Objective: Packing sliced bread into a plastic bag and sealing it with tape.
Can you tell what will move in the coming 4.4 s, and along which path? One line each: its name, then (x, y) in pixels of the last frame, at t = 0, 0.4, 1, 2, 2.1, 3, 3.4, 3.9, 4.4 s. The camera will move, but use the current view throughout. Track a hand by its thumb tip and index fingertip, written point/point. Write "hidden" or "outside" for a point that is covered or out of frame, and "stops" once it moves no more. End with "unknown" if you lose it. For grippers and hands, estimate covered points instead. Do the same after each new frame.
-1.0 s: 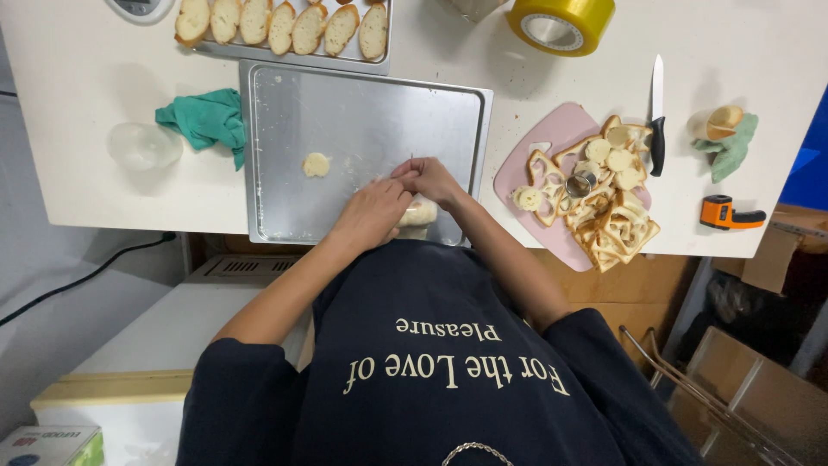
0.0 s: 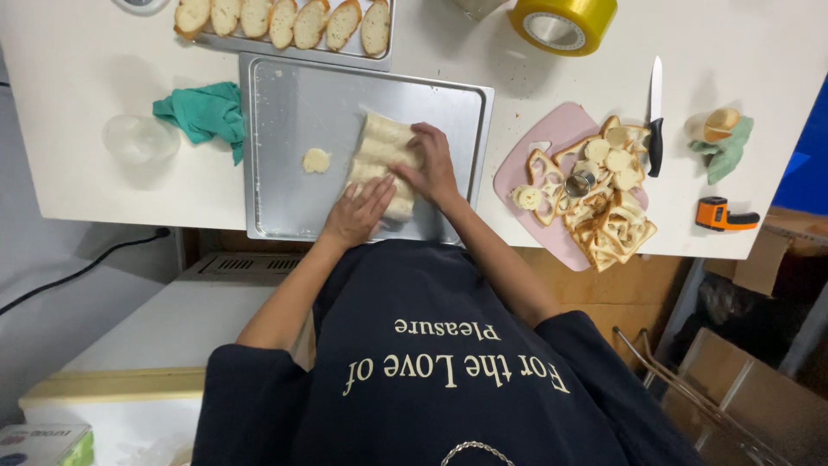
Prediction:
clear plastic bag of bread rounds: (387, 164) (387, 164) (393, 160) (411, 117) (420, 115) (400, 148) (400, 148) (428, 154) (419, 148)
left hand: (378, 211)/(391, 188) (385, 235)/(389, 189) (370, 205)/(392, 188) (407, 172)/(413, 129) (416, 164)/(423, 123) (394, 153)/(392, 143) (402, 155)/(393, 141) (401, 199)/(421, 175) (430, 204)/(438, 160)
right hand: (393, 167)/(407, 149) (402, 148)/(415, 129) (401, 222)/(412, 208) (424, 144)/(431, 149) (431, 122)/(437, 132) (408, 158)/(420, 119) (425, 156)/(439, 117) (478, 169)/(483, 148) (448, 175)/(461, 143)

